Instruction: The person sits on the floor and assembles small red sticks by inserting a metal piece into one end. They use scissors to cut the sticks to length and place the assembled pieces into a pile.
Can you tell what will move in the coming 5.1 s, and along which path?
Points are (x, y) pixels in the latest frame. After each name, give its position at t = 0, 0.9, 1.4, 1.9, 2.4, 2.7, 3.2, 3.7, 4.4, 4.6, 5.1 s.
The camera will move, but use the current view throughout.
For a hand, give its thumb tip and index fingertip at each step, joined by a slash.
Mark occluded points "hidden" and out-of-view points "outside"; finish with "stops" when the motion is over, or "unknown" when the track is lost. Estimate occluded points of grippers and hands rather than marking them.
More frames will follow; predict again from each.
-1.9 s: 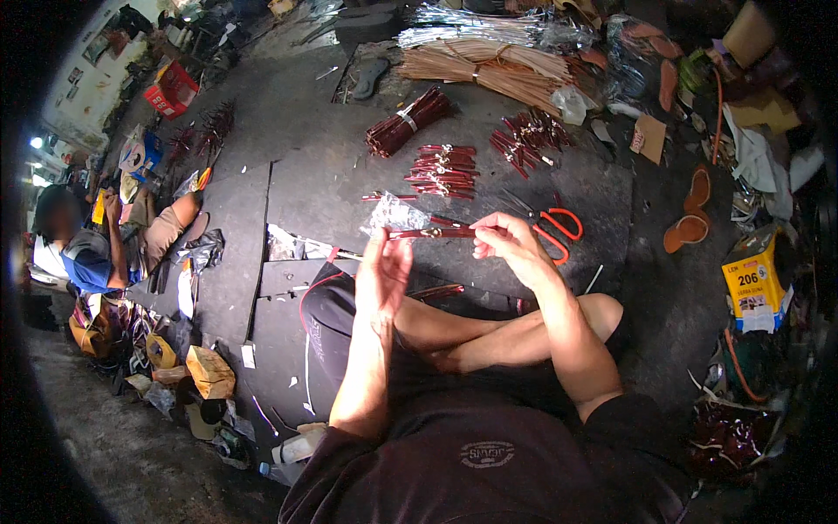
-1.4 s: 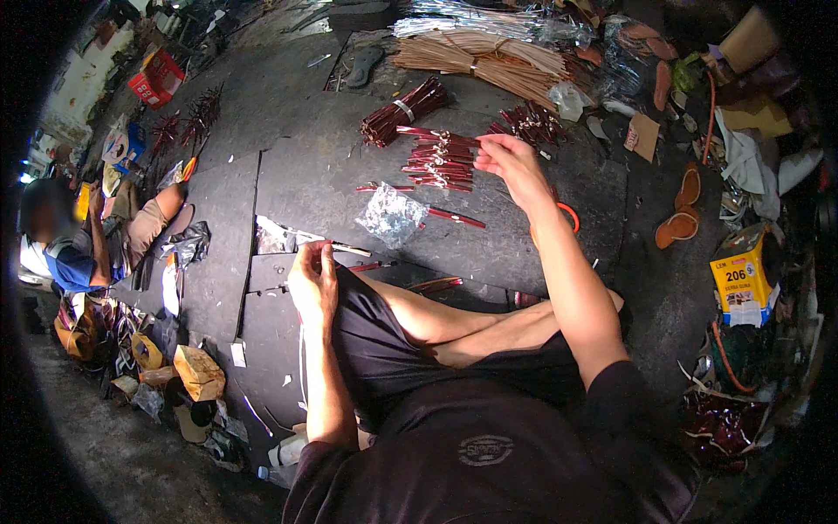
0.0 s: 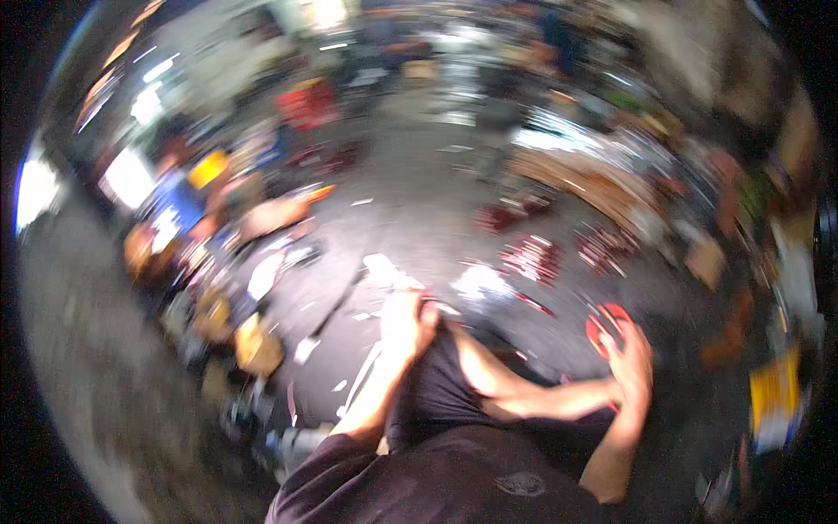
clear plastic bag of metal pieces: (482, 283) (482, 283) (482, 283) (482, 283) (482, 283) (482, 283) (482, 283) (482, 283) (481, 291) (477, 284) (458, 284)
left hand: (432, 307)/(424, 292) (438, 377)/(391, 328) (431, 348)/(395, 321) (429, 311)/(419, 310) (444, 323)/(437, 319) (441, 308)/(434, 311) (423, 298)/(418, 293) (474, 286)/(469, 284) (479, 314)/(458, 301) (468, 296)/(458, 293) (443, 294)/(438, 297)
right hand: (605, 337)/(619, 319) (515, 239)/(515, 229) (524, 234)/(524, 221) (526, 237)/(525, 223) (529, 237)/(526, 220) (534, 244)/(530, 223) (590, 231)/(587, 227) (551, 296)/(555, 298) (554, 315)/(555, 311) (544, 305)/(549, 297) (497, 310)/(503, 307)

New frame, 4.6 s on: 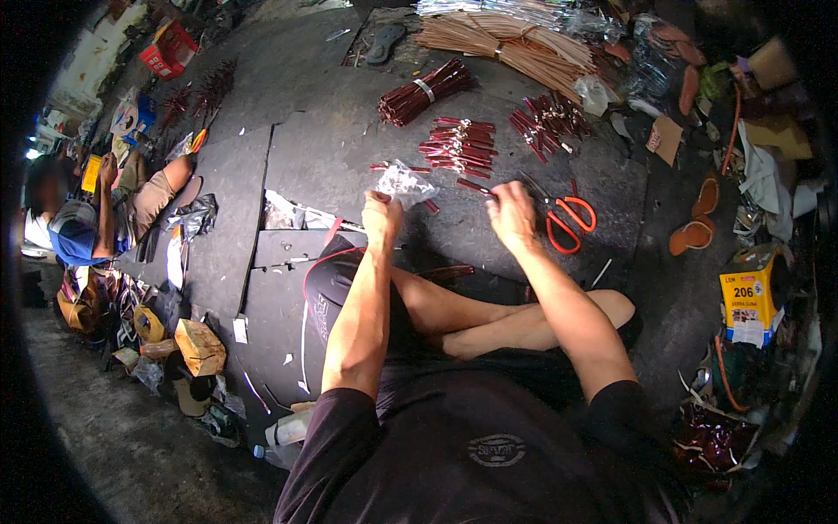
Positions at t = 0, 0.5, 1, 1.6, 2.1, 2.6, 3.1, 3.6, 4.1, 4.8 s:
clear plastic bag of metal pieces: (405, 186) (382, 187) (388, 196) stops
glossy dark red strip: (428, 204) (424, 199) (418, 189) (473, 213) (476, 206) (477, 209) (493, 211) (481, 213) (476, 206) (476, 204)
left hand: (396, 202)/(385, 202) (368, 202)/(363, 207) (380, 224)/(371, 216) (458, 193)/(456, 200) (448, 196)/(447, 188) (451, 205)/(449, 193) (458, 183)/(449, 188) (434, 191)/(431, 193) (476, 240)/(466, 207) (479, 238)/(460, 205)
right hand: (492, 201)/(498, 192) (436, 213)/(442, 208) (438, 212)/(443, 204) (505, 226)/(508, 224) (503, 211)/(497, 210) (507, 212)/(503, 210) (522, 212)/(520, 214) (509, 211)/(506, 213) (507, 205)/(504, 205) (526, 188)/(529, 182)

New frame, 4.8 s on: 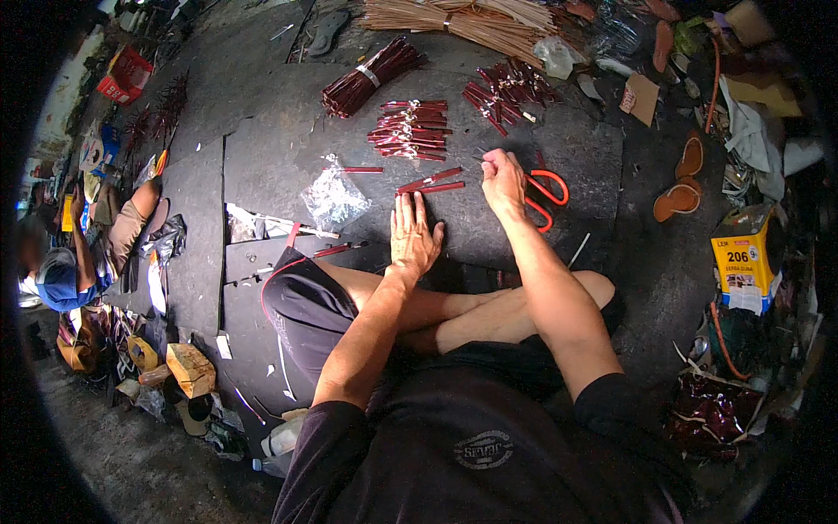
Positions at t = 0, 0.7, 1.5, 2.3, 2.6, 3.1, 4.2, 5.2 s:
orange-handled scissors: (536, 191) (536, 191) (536, 191) (527, 188) (519, 185) (461, 226) (456, 213) (443, 193)
right hand: (485, 164)/(488, 158) (457, 194)/(445, 178) (458, 195)/(445, 178) (541, 210)/(546, 176) (523, 200)/(537, 185) (484, 188)/(460, 253) (469, 174)/(461, 243) (434, 160)/(462, 225)

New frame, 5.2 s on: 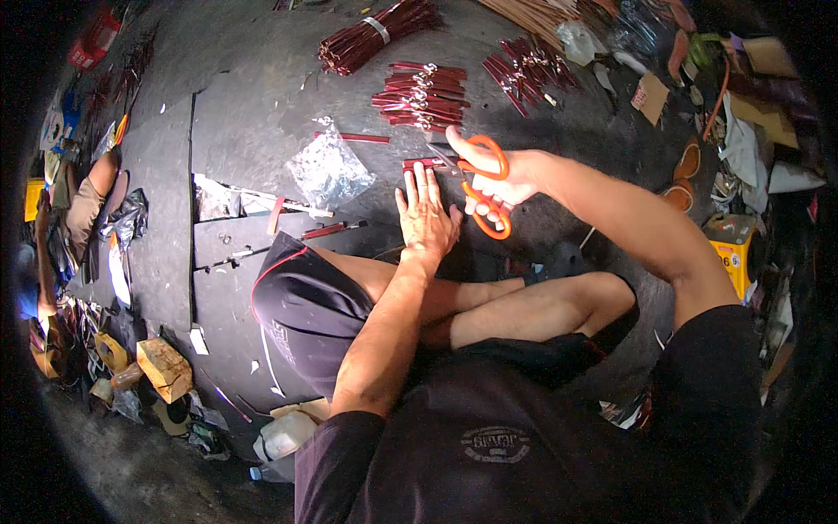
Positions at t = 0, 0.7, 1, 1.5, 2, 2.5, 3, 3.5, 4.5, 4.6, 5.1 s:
glossy dark red strip: (437, 168) (441, 165) (439, 165) (440, 165) (439, 165) (437, 165) (435, 166) (430, 166) (406, 139) (392, 122) (256, 160)
orange-handled scissors: (474, 176) (510, 204) (497, 210) (495, 206) (502, 197) (494, 182) (492, 173) (486, 164) (504, 216) (499, 204) (542, 177)
right hand: (455, 133)/(477, 207) (530, 157)/(490, 232) (513, 164)/(479, 236) (507, 164)/(480, 236) (515, 149)/(489, 227) (481, 157)/(510, 213) (481, 120)/(497, 209) (475, 108)/(492, 202) (502, 249)/(511, 229) (493, 253)/(517, 215) (543, 194)/(558, 164)

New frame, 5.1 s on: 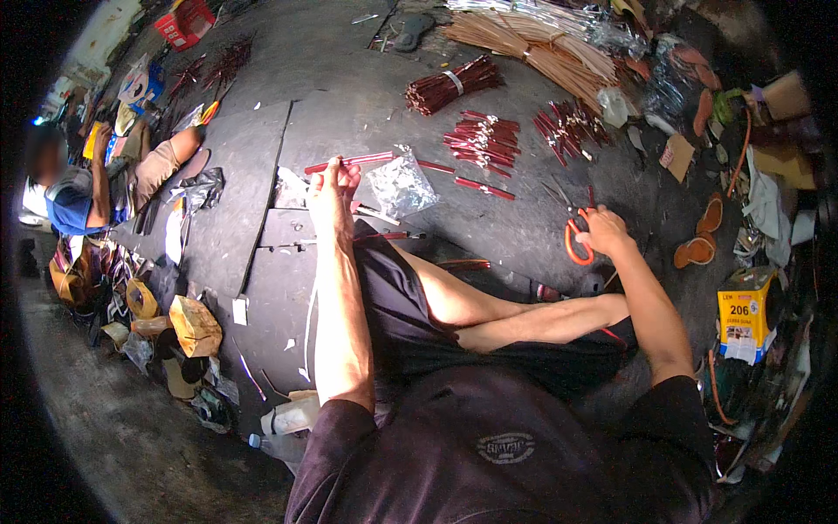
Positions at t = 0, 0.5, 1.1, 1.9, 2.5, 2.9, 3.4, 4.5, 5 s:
glossy dark red strip: (350, 161) (366, 163) (340, 166) (380, 190) (472, 225) (464, 216) (457, 207) (455, 176) (470, 190)
small metal ornament: hidden hidden hidden (394, 124) (511, 227) (497, 225) (479, 208) (478, 205) (484, 201)
left hand: (336, 159)/(339, 167) (348, 159)/(355, 158) (319, 166)/(329, 164) (382, 159)/(393, 161) (479, 216)/(492, 219) (462, 220)/(487, 208) (453, 200)/(469, 207) (444, 178)/(448, 170) (456, 192)/(470, 190)
right hand: (576, 236)/(591, 212) (410, 196)/(408, 191) (406, 190)/(415, 184) (403, 128)/(399, 123) (514, 243)/(515, 209) (501, 246)/(499, 204) (494, 218)/(493, 196) (496, 217)/(489, 208) (499, 213)/(494, 204)

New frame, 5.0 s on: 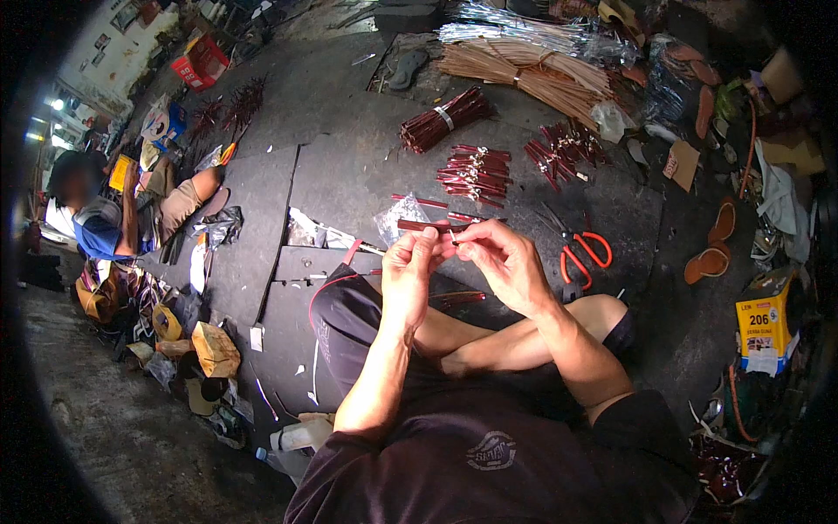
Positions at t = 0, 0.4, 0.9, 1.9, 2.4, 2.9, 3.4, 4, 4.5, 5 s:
glossy dark red strip: (441, 228) (447, 233) (459, 226) (455, 231) (458, 233) (459, 234) (460, 228) (457, 227) (453, 232) (457, 251)
left hand: (427, 231)/(442, 228) (442, 238)/(446, 231) (457, 246)/(454, 224) (454, 249)/(448, 226) (456, 248)/(451, 233) (454, 254)/(454, 235) (456, 245)/(451, 231) (447, 245)/(440, 235) (443, 248)/(437, 237) (447, 263)/(444, 248)
right hand: (468, 249)/(463, 240) (471, 246)/(466, 236) (468, 247)/(466, 234) (472, 250)/(469, 235) (469, 250)/(467, 239) (469, 255)/(470, 239) (470, 251)/(476, 230) (469, 252)/(473, 237) (467, 254)/(465, 243) (467, 268)/(471, 242)

